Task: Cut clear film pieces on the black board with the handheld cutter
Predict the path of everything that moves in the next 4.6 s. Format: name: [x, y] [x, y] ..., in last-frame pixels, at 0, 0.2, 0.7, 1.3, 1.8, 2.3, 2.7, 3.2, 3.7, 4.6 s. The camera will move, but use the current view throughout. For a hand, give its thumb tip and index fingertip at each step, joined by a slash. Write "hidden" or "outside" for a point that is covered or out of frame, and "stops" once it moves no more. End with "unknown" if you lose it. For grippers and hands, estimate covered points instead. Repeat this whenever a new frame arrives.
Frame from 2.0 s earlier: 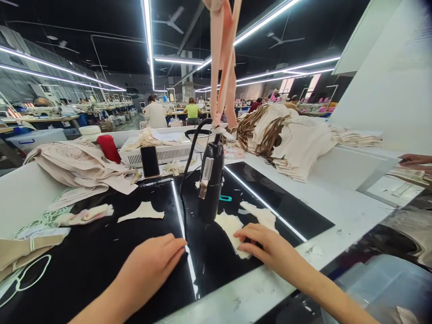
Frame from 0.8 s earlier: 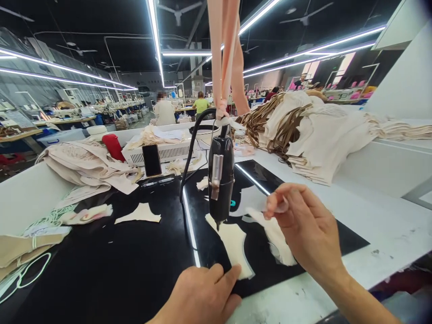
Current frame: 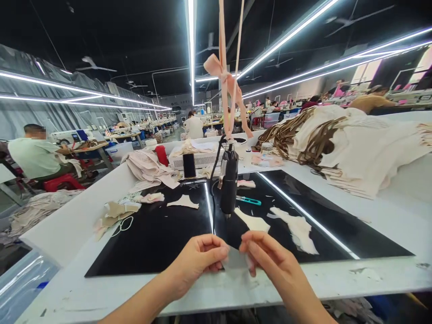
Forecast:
clear film piece: [235, 261] [226, 270] [195, 310] [200, 263] [196, 247] stops
left hand: [232, 251]/[227, 255] [219, 262]/[213, 264] [203, 278]/[197, 276] [199, 246]/[195, 248] [184, 229]/[188, 227] [186, 231]/[190, 230] [187, 232]/[191, 232] stops
right hand: [250, 241]/[243, 243] [239, 265]/[233, 259] [232, 303]/[234, 309] [222, 266]/[220, 274] [234, 250]/[228, 247] [294, 217]/[294, 218] [286, 213]/[291, 212] [288, 212]/[289, 212] [292, 218]/[296, 219] [302, 201]/[302, 203]

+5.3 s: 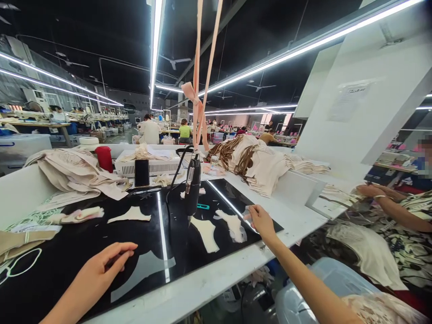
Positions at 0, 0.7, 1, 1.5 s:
clear film piece: [249, 216] [166, 284] [155, 271] [146, 280]
left hand: [132, 253]/[137, 249] [172, 277]/[173, 284] [163, 277]/[158, 287] [129, 276]/[122, 290]
right hand: [245, 206]/[246, 207] [163, 270]/[164, 282] [156, 273]/[157, 280] [161, 280]/[168, 289]

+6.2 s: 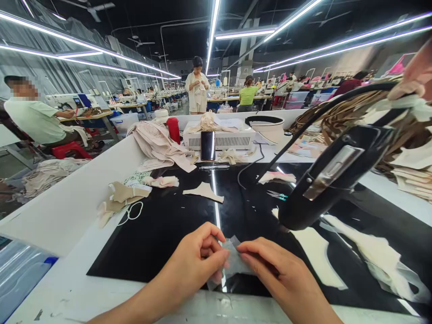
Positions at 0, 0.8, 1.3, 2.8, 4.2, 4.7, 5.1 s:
black handheld electric cutter: [331, 176] [331, 176] [331, 176] [331, 176] [331, 176] [331, 176] [329, 162]
clear film piece: [231, 259] [228, 260] [227, 258] [229, 252] [249, 270] stops
left hand: [229, 252]/[224, 248] [217, 251]/[215, 260] [218, 253]/[216, 263] [234, 265]/[231, 258] unknown

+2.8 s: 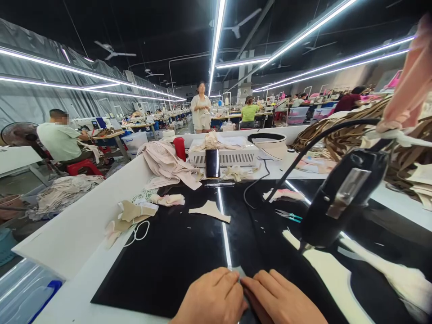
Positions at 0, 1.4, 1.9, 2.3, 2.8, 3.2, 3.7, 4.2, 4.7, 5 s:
black handheld electric cutter: [343, 196] [343, 196] [343, 196] [336, 186] [307, 206] [293, 209] [295, 209] stops
clear film piece: [240, 281] [263, 304] stops

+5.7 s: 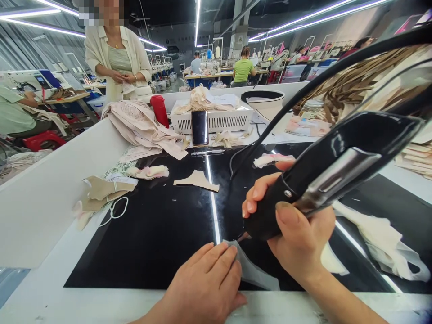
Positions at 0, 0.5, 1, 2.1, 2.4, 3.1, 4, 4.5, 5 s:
black handheld electric cutter: [327, 171] [321, 173] [318, 177] [298, 174] [390, 196] [419, 206] [405, 205] [414, 208] [418, 207]
clear film piece: [248, 268] [248, 268] [248, 268] [248, 268] [248, 268] [241, 248] stops
left hand: [253, 296]/[239, 265] [253, 297]/[239, 264] [255, 298]/[239, 264] [252, 297]/[239, 264] [249, 296]/[240, 263] [242, 274]/[239, 252] [253, 288]/[250, 265] [260, 292]/[257, 265] [260, 290]/[259, 264]
right hand: [275, 202]/[282, 169] [267, 198]/[278, 172] [266, 204]/[276, 172] [259, 195]/[266, 166] [325, 230]/[319, 185] [348, 233]/[340, 198] [341, 233]/[336, 204] [341, 238]/[337, 204] [348, 234]/[340, 208]

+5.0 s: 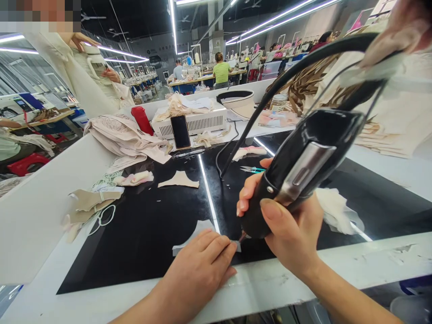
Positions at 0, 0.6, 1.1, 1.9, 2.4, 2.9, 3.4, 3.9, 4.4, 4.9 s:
black handheld electric cutter: [298, 171] [297, 174] [304, 179] [276, 185] [217, 175] [200, 182] [200, 180] [198, 183] [193, 180] [180, 181]
clear film piece: [204, 229] [204, 229] [204, 229] [208, 239] [200, 237] [207, 242] stops
left hand: [237, 268]/[236, 246] [238, 267]/[240, 249] [236, 268]/[239, 248] [180, 257]/[186, 247] [173, 255]/[181, 252] [172, 252]/[183, 241] [182, 256]/[183, 244] [177, 249]/[180, 246] [175, 249]/[178, 236] [174, 253]/[176, 241]
right hand: [258, 198]/[265, 182] [255, 198]/[264, 184] [263, 211]/[266, 188] [253, 203]/[257, 172] [185, 205]/[202, 176] [169, 213]/[186, 189] [169, 210]/[187, 193] [167, 214]/[185, 197] [163, 207]/[180, 189] [154, 205]/[171, 180]

